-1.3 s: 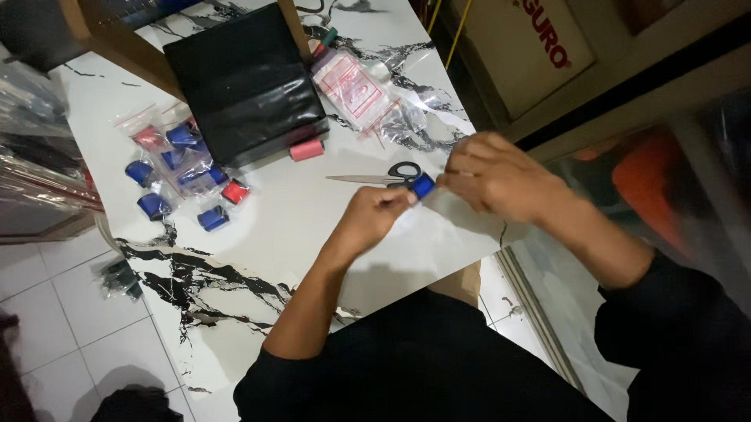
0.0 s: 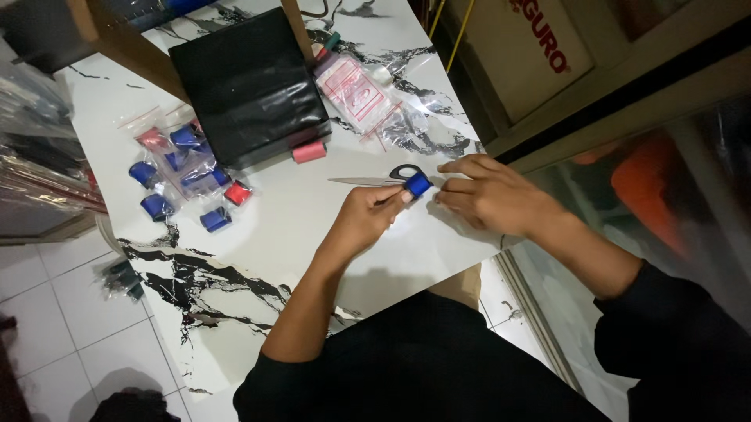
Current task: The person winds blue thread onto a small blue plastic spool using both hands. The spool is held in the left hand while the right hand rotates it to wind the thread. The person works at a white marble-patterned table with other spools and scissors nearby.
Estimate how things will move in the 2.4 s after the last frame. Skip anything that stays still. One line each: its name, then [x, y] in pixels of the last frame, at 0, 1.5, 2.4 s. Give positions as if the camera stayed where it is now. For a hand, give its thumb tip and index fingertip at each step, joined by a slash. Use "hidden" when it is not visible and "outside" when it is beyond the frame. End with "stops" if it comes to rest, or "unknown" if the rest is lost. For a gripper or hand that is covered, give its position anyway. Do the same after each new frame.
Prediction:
right hand: [445, 205]/[445, 202] [445, 200]/[428, 195] [444, 201]/[442, 197]

